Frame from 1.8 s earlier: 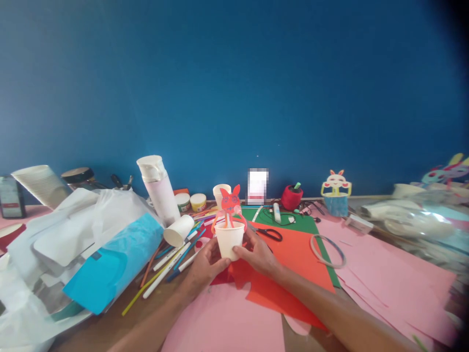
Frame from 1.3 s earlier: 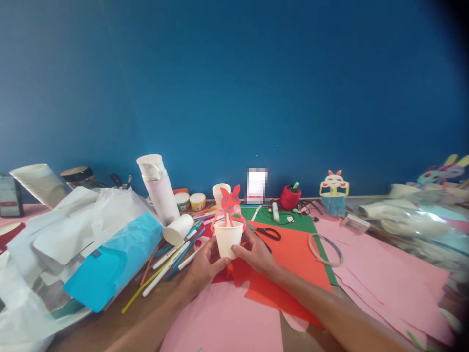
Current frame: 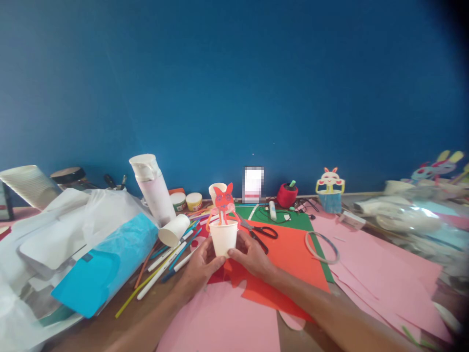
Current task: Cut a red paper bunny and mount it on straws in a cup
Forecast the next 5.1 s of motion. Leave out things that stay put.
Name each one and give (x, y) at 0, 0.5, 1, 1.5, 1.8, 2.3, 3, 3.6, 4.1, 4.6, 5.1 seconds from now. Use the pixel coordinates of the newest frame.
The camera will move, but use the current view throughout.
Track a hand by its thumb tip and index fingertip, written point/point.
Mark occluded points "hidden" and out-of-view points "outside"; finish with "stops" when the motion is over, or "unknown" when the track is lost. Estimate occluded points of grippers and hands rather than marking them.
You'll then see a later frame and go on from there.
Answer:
paper cup with red bunny: (224, 233) (223, 233) (223, 233) (224, 232) (224, 233) (224, 233) (224, 232) (224, 233) (224, 233) (224, 233) (226, 218)
right hand: (229, 250)/(227, 236) (229, 251)/(228, 236) (229, 251)/(227, 236) (229, 251)/(227, 236) (229, 251)/(227, 236) (229, 251)/(227, 236) (229, 251)/(227, 236) (229, 250)/(227, 236) (229, 250)/(227, 236) (229, 250)/(227, 235) (230, 234)/(230, 224)

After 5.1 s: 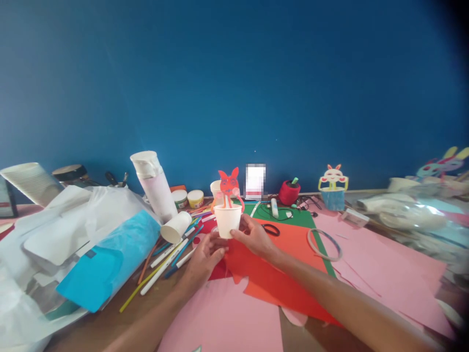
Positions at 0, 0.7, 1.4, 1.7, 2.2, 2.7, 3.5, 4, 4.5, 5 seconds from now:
paper cup with red bunny: (228, 215) (202, 198) stops
left hand: (225, 248)/(222, 235) (226, 251)/(227, 250) (226, 251)/(227, 250) (226, 251)/(227, 250) (226, 251)/(227, 250) (226, 252)/(226, 251) (219, 246)/(219, 250) (218, 244)/(218, 247) (219, 251)/(222, 251) (210, 249)/(218, 240)
right hand: (232, 231)/(232, 221) (205, 211)/(210, 202) (205, 210)/(209, 205) (206, 210)/(211, 208) (208, 211)/(212, 207) (215, 223)/(214, 217) (254, 275)/(248, 281) (247, 288)/(247, 280) (250, 284)/(249, 278) (256, 281)/(249, 276)

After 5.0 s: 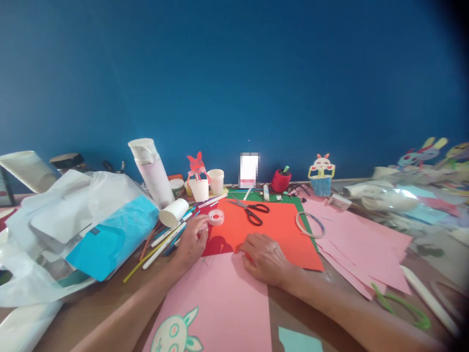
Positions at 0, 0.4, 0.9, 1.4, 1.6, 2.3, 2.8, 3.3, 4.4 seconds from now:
small clear tape roll: (215, 217) (216, 217) (215, 219) (215, 223) (218, 229) (221, 236) (201, 218) (210, 215) (213, 209)
orange-red paper sheet: (269, 231) (269, 231) (269, 231) (268, 233) (270, 234) (272, 239) (271, 241) (270, 251) (270, 251)
black-handled scissors: (249, 209) (249, 209) (249, 209) (249, 209) (248, 215) (250, 221) stops
left hand: (206, 229)/(213, 221) (211, 227)/(210, 211) (216, 224)/(212, 210) (217, 228)/(214, 211) (219, 237)/(217, 215) (223, 245)/(221, 219) (203, 225)/(199, 206) (211, 220)/(207, 206) (212, 217)/(214, 206)
right hand: (247, 255)/(241, 251) (239, 260)/(241, 252) (239, 260)/(238, 254) (242, 267)/(242, 262) (246, 268)/(246, 265) (248, 277)/(248, 273) (244, 288)/(244, 273) (243, 284)/(247, 274) (241, 278)/(244, 271)

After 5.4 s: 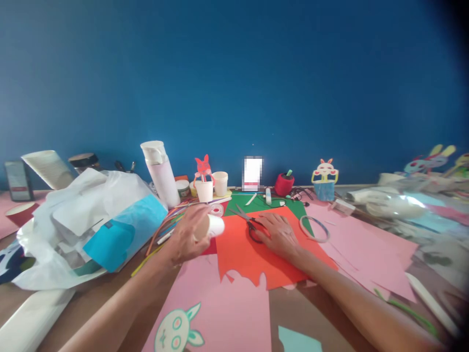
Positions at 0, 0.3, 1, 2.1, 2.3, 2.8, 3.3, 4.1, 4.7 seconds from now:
plain white paper cup: (210, 227) (224, 244) (236, 247) (230, 246) stops
left hand: (206, 235)/(213, 210) (228, 248)/(229, 226) (238, 253)/(240, 235) (232, 252)/(234, 237) (232, 252)/(233, 238) (232, 252)/(233, 239) (231, 251)/(232, 232) (225, 237)/(235, 228) (225, 239)/(234, 229)
right hand: (258, 230)/(255, 221) (257, 231)/(256, 220) (258, 231)/(256, 221) (258, 231)/(255, 220) (257, 231)/(256, 221) (247, 250)/(240, 232) (239, 259)/(235, 233) (238, 261)/(235, 236) (238, 263)/(234, 238)

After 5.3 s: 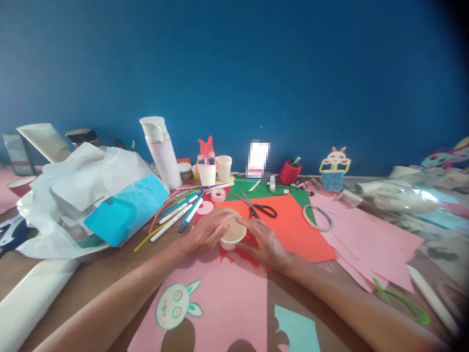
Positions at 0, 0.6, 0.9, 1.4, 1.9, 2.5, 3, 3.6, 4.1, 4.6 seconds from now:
white marker with blue ends: (193, 212) (193, 212) (195, 209) (197, 205) (229, 204) (262, 270) (255, 265) (267, 249) (267, 231) (271, 218)
left hand: (229, 226)/(240, 216) (234, 243)/(240, 217) (211, 200)/(211, 203) (199, 206)/(192, 212) (232, 213)/(235, 206) (266, 278)/(264, 288) (260, 262)/(256, 266) (262, 261)/(252, 265) (265, 278)/(255, 299) (206, 202)/(210, 197)
right hand: (238, 244)/(237, 220) (238, 243)/(237, 220) (238, 244)/(236, 221) (238, 244)/(238, 220) (239, 242)/(237, 221) (262, 219)/(259, 221) (264, 250)/(262, 261) (268, 264)/(263, 262) (269, 222)/(271, 229) (268, 212)/(268, 221)

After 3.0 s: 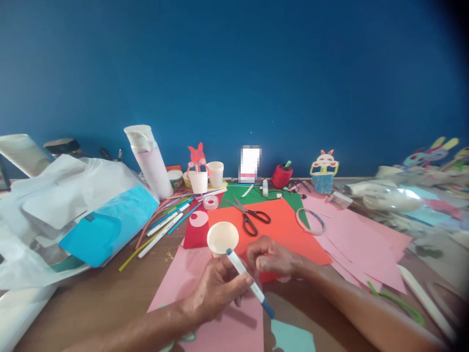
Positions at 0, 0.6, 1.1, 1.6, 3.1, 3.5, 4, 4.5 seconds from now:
white marker with blue ends: (248, 280) (260, 261) (259, 241) (264, 227) (261, 226) (262, 235) (256, 236) (255, 238)
left hand: (252, 277)/(249, 280) (255, 274)/(246, 278) (259, 293)/(249, 317) (196, 213)/(200, 208) (222, 258)/(224, 223) (222, 258)/(223, 223) (222, 261)/(224, 222) (221, 256)/(224, 223)
right hand: (256, 263)/(256, 273) (261, 277)/(256, 275) (262, 232)/(264, 239) (260, 220)/(261, 229) (254, 224)/(253, 226) (252, 236)/(254, 240) (248, 236)/(250, 239) (248, 236)/(249, 240)

